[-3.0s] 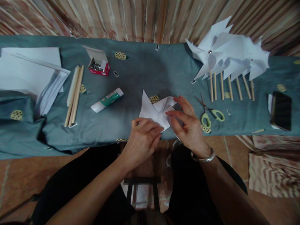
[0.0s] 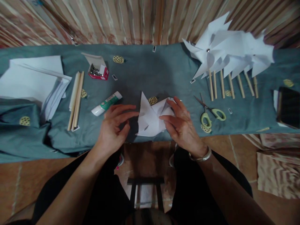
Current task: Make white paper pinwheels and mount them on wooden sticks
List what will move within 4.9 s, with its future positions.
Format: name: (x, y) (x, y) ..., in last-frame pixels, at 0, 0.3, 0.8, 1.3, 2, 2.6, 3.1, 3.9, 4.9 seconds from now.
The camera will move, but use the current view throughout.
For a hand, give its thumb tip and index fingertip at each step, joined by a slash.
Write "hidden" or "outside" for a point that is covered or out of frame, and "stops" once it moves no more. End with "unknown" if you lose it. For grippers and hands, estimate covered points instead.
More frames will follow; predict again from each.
left hand: (131, 120)/(141, 116) (143, 123)/(146, 122) (151, 117)/(152, 118) (154, 114)/(155, 117) (157, 115)/(156, 116) stops

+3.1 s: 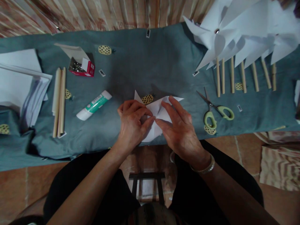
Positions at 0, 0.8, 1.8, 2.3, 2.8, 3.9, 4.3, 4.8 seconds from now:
left hand: (154, 115)/(152, 118) (154, 115)/(153, 119) (154, 114)/(152, 118) (154, 115)/(153, 117) (153, 116)/(151, 118) (149, 116)/(146, 109) (150, 125)/(155, 121) (151, 125)/(156, 122)

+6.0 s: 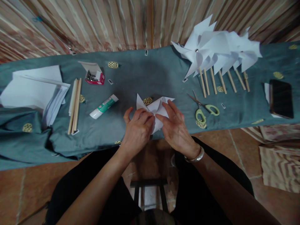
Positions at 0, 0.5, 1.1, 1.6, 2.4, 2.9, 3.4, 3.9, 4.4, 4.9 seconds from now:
right hand: (165, 124)/(153, 118) (165, 124)/(152, 115) (167, 124)/(157, 120) (161, 124)/(161, 125) (160, 121)/(163, 125) (160, 120)/(162, 125) (160, 120)/(162, 124) (160, 120)/(162, 124) (165, 121)/(154, 116) (162, 122)/(152, 118)

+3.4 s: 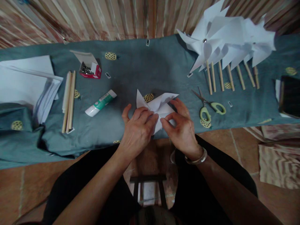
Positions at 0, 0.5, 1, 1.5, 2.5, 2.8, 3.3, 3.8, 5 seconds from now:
left hand: (155, 122)/(160, 118) (155, 122)/(159, 119) (154, 121)/(159, 118) (154, 121)/(159, 118) (138, 117)/(133, 102) (142, 118)/(138, 104) (131, 109)/(138, 106) (129, 105)/(143, 105) (143, 121)/(151, 106)
right hand: (162, 119)/(164, 123) (162, 119)/(164, 123) (167, 120)/(156, 114) (164, 120)/(153, 117) (162, 130)/(154, 118) (160, 130)/(155, 117) (161, 121)/(155, 118) (160, 118)/(155, 117) (153, 145)/(155, 116)

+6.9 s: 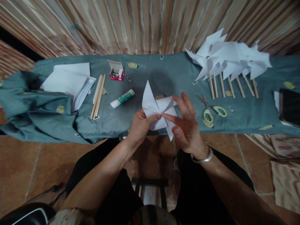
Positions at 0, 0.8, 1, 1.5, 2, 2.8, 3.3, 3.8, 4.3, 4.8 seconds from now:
white paper pinwheel head: (161, 114) (150, 105) (136, 99) (67, 79) (69, 84) (77, 81) (74, 82) (83, 81) (124, 90) (141, 94)
left hand: (163, 115)/(161, 110) (150, 107)/(148, 103) (136, 101)/(133, 96) (69, 82)/(64, 78) (69, 87)/(64, 82) (77, 84)/(68, 76) (75, 85)/(68, 80) (84, 84)/(80, 81) (125, 90)/(120, 83) (142, 95)/(137, 93)

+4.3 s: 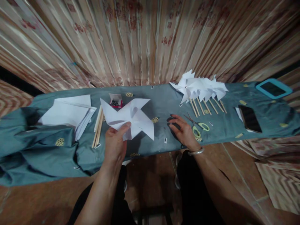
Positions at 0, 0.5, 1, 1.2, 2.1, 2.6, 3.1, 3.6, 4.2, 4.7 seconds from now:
white paper pinwheel head: (131, 121) (144, 122) (147, 126) (154, 129) (158, 133) stops
small metal thumbtack: hidden hidden (173, 127) (164, 136) (160, 134) (160, 135) (161, 135) (159, 134) stops
left hand: (133, 122)/(126, 114) (145, 124)/(140, 121) (148, 127)/(143, 125) (155, 131)/(149, 126) (160, 134)/(155, 129) (160, 134)/(157, 130) (162, 136)/(158, 129) (160, 135)/(156, 129) (158, 135)/(155, 129) (159, 135)/(155, 132)
right hand: (170, 125)/(168, 124) (166, 130)/(163, 131) (172, 129)/(172, 129) (165, 136)/(166, 137) (162, 135)/(161, 135) (161, 135)/(161, 135) (162, 135)/(162, 136) (160, 135)/(162, 132) (159, 134)/(163, 122) (160, 135)/(160, 133)

